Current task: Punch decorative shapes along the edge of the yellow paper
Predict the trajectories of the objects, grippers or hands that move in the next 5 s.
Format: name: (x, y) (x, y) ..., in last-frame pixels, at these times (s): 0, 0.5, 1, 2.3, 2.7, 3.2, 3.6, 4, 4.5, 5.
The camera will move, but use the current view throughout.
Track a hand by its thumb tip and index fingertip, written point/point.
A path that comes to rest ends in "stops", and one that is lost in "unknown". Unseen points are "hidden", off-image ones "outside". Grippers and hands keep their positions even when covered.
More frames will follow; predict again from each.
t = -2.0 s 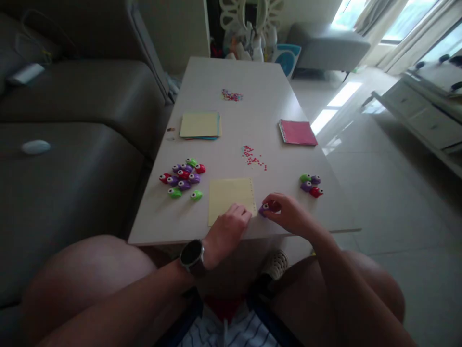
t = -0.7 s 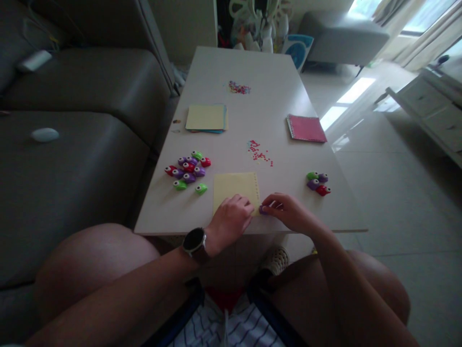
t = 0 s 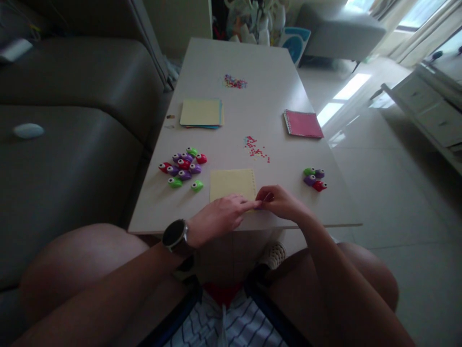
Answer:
purple fish-shaped punch: (262, 202) (260, 203) (270, 193) (276, 189) (259, 192) (248, 196) (210, 197) (206, 197) (202, 197) (198, 197)
red fish-shaped punch: (319, 186) (319, 186) (319, 186) (319, 186) (319, 186) (319, 186) (319, 186) (319, 186) (319, 186) (308, 192)
left hand: (241, 216)/(262, 206) (244, 218)/(257, 208) (242, 218)/(250, 214) (245, 221)/(256, 207) (250, 204)/(263, 188) (248, 201)/(256, 192) (208, 196)/(215, 200) (202, 193)/(203, 199) (213, 197)/(220, 189) (229, 216)/(239, 207)
right hand: (255, 205)/(257, 205) (257, 206)/(256, 201) (267, 196)/(266, 190) (274, 193)/(268, 185) (255, 199)/(260, 182) (254, 195)/(260, 185) (272, 180)/(275, 178) (268, 182)/(270, 181) (286, 183)/(284, 181) unknown

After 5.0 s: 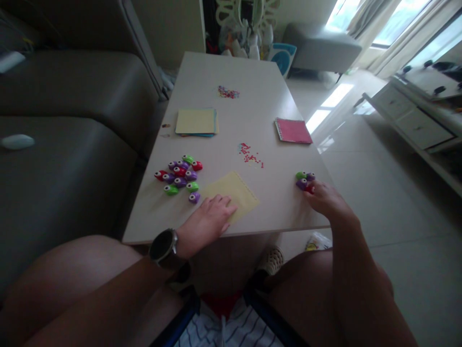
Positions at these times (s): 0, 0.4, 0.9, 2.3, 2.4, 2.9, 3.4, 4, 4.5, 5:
yellow paper sheet: (230, 200) (232, 202) (237, 205) (241, 232) stops
red fish-shaped punch: (300, 195) (294, 199) hidden (266, 202) (264, 201) (263, 200) (261, 202) stops
left hand: (226, 221)/(235, 212) (230, 227)/(240, 214) (234, 236)/(251, 213) (239, 213)/(239, 207) (239, 213)/(239, 207) (239, 213)/(239, 207) (239, 213)/(240, 204) (241, 213)/(249, 207) stops

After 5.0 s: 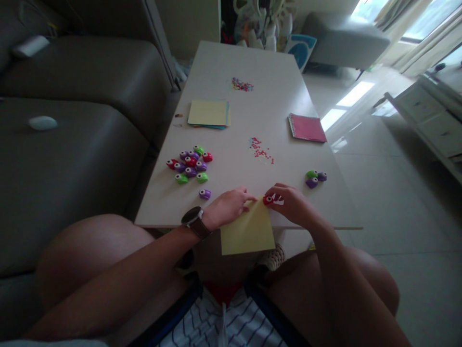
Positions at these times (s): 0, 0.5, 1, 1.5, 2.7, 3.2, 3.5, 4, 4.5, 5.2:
yellow paper sheet: (246, 226) (245, 225) (245, 225) (244, 225) (250, 230) (250, 222) (250, 215) (246, 208) (246, 209) (253, 205)
red fish-shaped punch: (269, 200) (265, 199) (265, 198) (265, 198) (267, 197) (278, 188) (288, 183) (294, 188) (293, 189) (284, 187)
left hand: (248, 207)/(258, 203) (249, 207)/(258, 202) (248, 209)/(258, 199) (248, 212)/(261, 197) (247, 212)/(262, 194) (246, 206)/(261, 189) (255, 220)/(263, 212) (250, 236)/(261, 223) (250, 232)/(262, 222) (243, 204)/(243, 205)
right hand: (269, 203)/(264, 201) (264, 198)/(264, 199) (263, 197)/(263, 198) (263, 197)/(264, 199) (265, 198)/(267, 197) (278, 194)/(276, 190) (288, 187)/(285, 185) (294, 191)/(286, 184) (289, 190)/(280, 174) (287, 193)/(280, 185)

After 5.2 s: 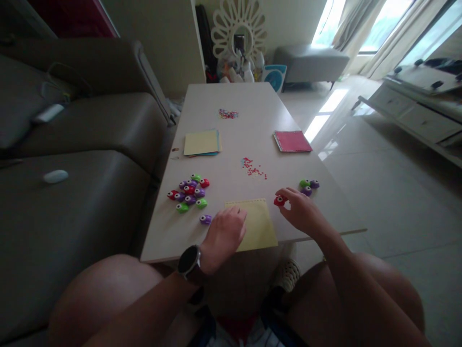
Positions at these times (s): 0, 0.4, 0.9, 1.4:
red fish-shaped punch: (279, 200) (276, 201) (249, 216) (213, 202)
left hand: (243, 223)/(243, 224) (219, 214)/(214, 218) (253, 217)/(247, 208) (213, 202)/(217, 196)
right hand: (283, 205)/(276, 199) (279, 206)/(273, 201) (255, 223)/(249, 216) (251, 239)/(251, 241)

